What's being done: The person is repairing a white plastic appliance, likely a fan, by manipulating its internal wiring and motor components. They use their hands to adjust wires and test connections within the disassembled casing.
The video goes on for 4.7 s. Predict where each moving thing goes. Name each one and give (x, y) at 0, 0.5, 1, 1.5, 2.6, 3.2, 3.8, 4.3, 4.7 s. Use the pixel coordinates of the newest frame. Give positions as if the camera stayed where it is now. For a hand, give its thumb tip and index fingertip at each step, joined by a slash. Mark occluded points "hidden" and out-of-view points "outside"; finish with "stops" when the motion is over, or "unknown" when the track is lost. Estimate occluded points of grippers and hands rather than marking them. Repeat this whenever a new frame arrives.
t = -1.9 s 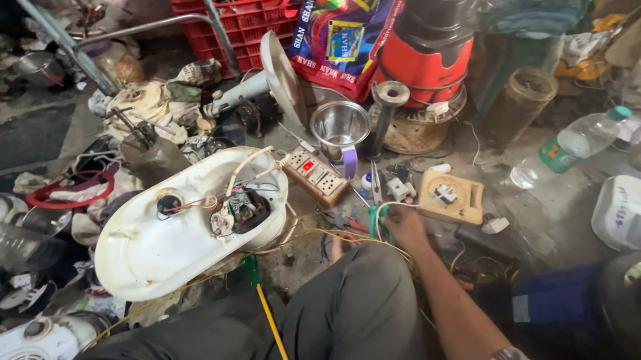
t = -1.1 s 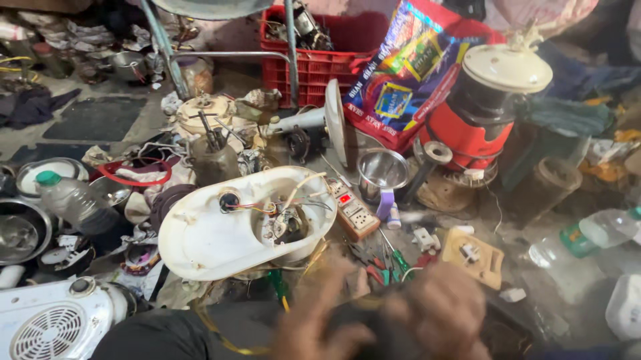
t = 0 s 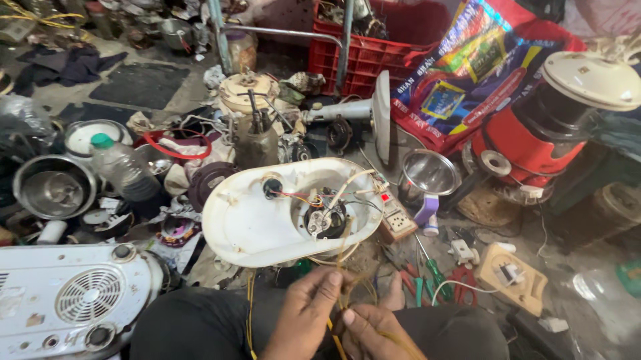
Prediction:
yellow test lead wire: (339, 262) (244, 223) (187, 231) (138, 216) (126, 238) (302, 239) (296, 251) (289, 256) (276, 252)
yellow test lead wire: (349, 262) (256, 211) (208, 222) (163, 206) (154, 223) (309, 234) (367, 266) (340, 264) (351, 263)
left hand: (332, 276)/(345, 281) (242, 237)/(253, 243) (208, 250)/(217, 251) (166, 236)/(176, 238) (165, 254)/(168, 256) (306, 249)/(302, 253) (284, 253)/(280, 246) (281, 257)/(276, 253) (271, 253)/(268, 249)
right hand: (350, 311)/(346, 332) (413, 221)/(417, 225) (430, 220)/(434, 220) (588, 232)/(596, 218) (403, 223)/(407, 217) (311, 280)/(308, 266) (385, 278)/(382, 263) (366, 282)/(363, 269) (374, 278)/(371, 264)

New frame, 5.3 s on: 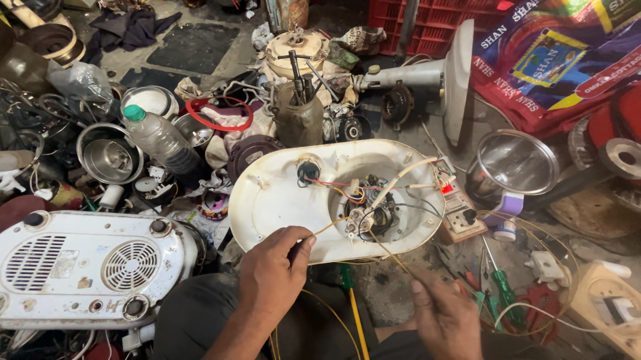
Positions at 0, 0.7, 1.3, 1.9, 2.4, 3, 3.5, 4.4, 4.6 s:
white plastic appliance housing with motor: (335, 202) (335, 202) (335, 202) (335, 202) (335, 202) (335, 202) (340, 204) (359, 207) (356, 209)
yellow test lead wire: (327, 228) (272, 181) (299, 163) (301, 174) (225, 158) (278, 200) (233, 138) (308, 127) (306, 128)
yellow test lead wire: (391, 255) (407, 242) (428, 262) (426, 296) (462, 280) (289, 200) (244, 136) (315, 129) (313, 131)
left hand: (311, 239)/(306, 237) (259, 202)/(257, 191) (283, 177)/(286, 164) (280, 188)/(285, 175) (233, 186)/(239, 185) (283, 227)/(299, 220) (234, 150)/(243, 148) (326, 158)/(299, 142) (325, 159)/(298, 144)
right hand: (415, 285)/(414, 267) (435, 282)/(433, 263) (442, 269)/(441, 255) (447, 282)/(448, 273) (449, 272)/(453, 263) (305, 262)/(306, 248) (328, 160)/(344, 161) (340, 177)/(356, 176) (338, 179)/(355, 179)

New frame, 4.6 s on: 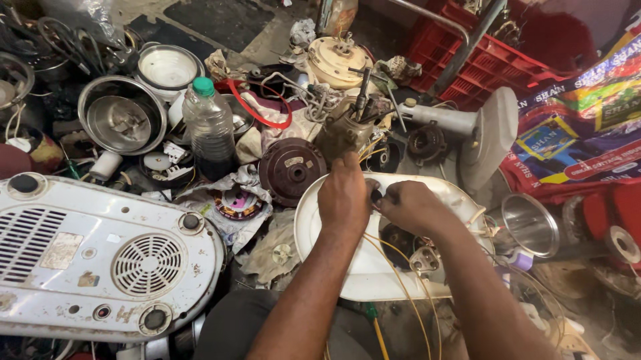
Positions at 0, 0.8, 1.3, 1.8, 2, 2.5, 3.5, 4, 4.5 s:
yellow test lead wire: (366, 148) (346, 136) (335, 215) (361, 189) (368, 187) (367, 200) stops
yellow test lead wire: (373, 153) (360, 150) (354, 214) (466, 304) (474, 293) (469, 290) (466, 287) stops
left hand: (377, 184)/(354, 162) (342, 166)/(349, 168) (338, 247)/(350, 238) (352, 195)/(347, 190) (359, 193)/(354, 189) (358, 203)/(354, 199) (357, 201)/(353, 198) (354, 200)/(352, 195) (351, 202)/(349, 198)
right hand: (379, 205)/(391, 207) (384, 235)/(383, 216) (355, 276)/(361, 267) (482, 343)/(489, 327) (487, 337)/(491, 320) (481, 331)/(485, 315) stops

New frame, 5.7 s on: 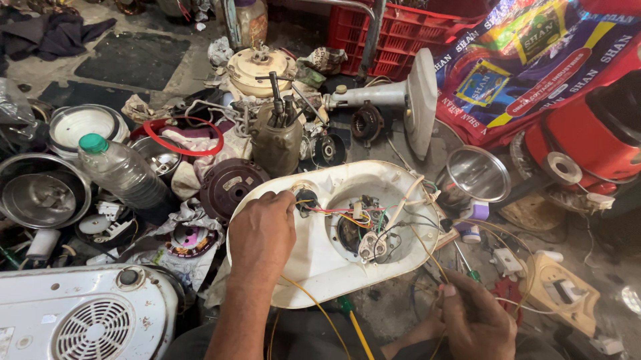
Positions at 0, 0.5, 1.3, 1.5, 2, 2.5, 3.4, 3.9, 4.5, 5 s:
yellow test lead wire: (302, 202) (306, 200) (303, 201) (305, 200) (316, 207) (357, 204) (297, 343) (484, 204) (480, 208) (489, 211)
yellow test lead wire: (431, 257) (431, 256) (430, 257) (431, 256) (441, 252) (416, 241) (451, 331) (493, 201) (486, 201) (493, 206)
cream power cord with plug: (372, 246) (372, 246) (372, 246) (372, 246) (372, 246) (372, 246) (372, 246) (364, 236) (325, 180) (336, 191)
left hand: (292, 209)/(289, 205) (293, 207)/(291, 203) (289, 207)/(287, 206) (290, 208)/(288, 206) (307, 201)/(302, 200) (340, 211)/(336, 204) (412, 258)/(408, 255) (388, 244)/(373, 192) (343, 189)/(343, 177) (353, 175)/(355, 167)
right hand: (450, 290)/(451, 274) (449, 291)/(450, 274) (449, 292)/(450, 275) (450, 291)/(451, 275) (461, 291)/(462, 276) (441, 282)/(443, 261) (479, 285)/(472, 276) (493, 223)/(493, 224) (489, 224)/(487, 225) (490, 227)/(482, 227)

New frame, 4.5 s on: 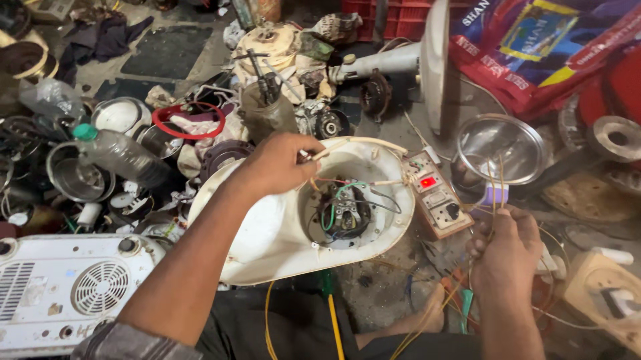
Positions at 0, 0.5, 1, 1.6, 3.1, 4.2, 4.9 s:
yellow test lead wire: (493, 190) (509, 194) (525, 198) (475, 181) (475, 192) (442, 199) (446, 198)
yellow test lead wire: (502, 182) (514, 188) (527, 193) (477, 177) (478, 186) (448, 197) (452, 199)
cream power cord with plug: (306, 158) (321, 170) (345, 175) (351, 173) (314, 130) (317, 141) hidden
left hand: (318, 168)/(322, 155) (331, 153)/(341, 144) (350, 154)/(358, 142) (350, 151)/(361, 145) (318, 129)/(323, 130) (341, 229)/(333, 213) (316, 193)/(313, 186)
right hand: (502, 210)/(501, 211) (514, 213)/(504, 213) (517, 212)/(507, 217) (460, 204)/(456, 198) (458, 208)/(453, 214) (421, 206)/(420, 208) (424, 213)/(423, 214)

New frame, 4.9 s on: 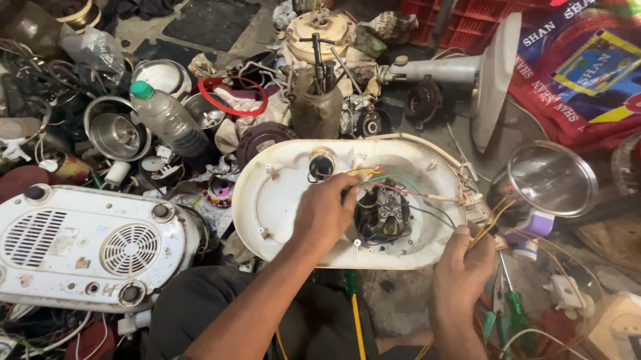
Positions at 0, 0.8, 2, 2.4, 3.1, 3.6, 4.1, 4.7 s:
white plastic appliance housing with motor: (348, 204) (332, 192) (336, 192) (327, 189) (338, 198) stops
yellow test lead wire: (489, 218) (447, 227) (448, 230) (423, 233) (500, 232) (554, 244) (428, 291) (298, 237)
yellow test lead wire: (495, 220) (452, 227) (455, 230) (429, 230) (506, 232) (562, 240) (435, 286) (504, 175)
left hand: (358, 190)/(355, 183) (363, 264)/(361, 227) (366, 219)/(370, 222) (327, 185)/(335, 187) (353, 229)/(362, 219) (356, 271)/(360, 237) (395, 356)/(392, 342) (265, 277)/(266, 259)
right hand: (463, 229)/(460, 230) (425, 232)/(423, 226) (432, 235)/(430, 242) (401, 234)/(406, 224) (463, 232)/(466, 225) (532, 265)/(516, 253) (416, 338)/(408, 339) (529, 218)/(529, 202)

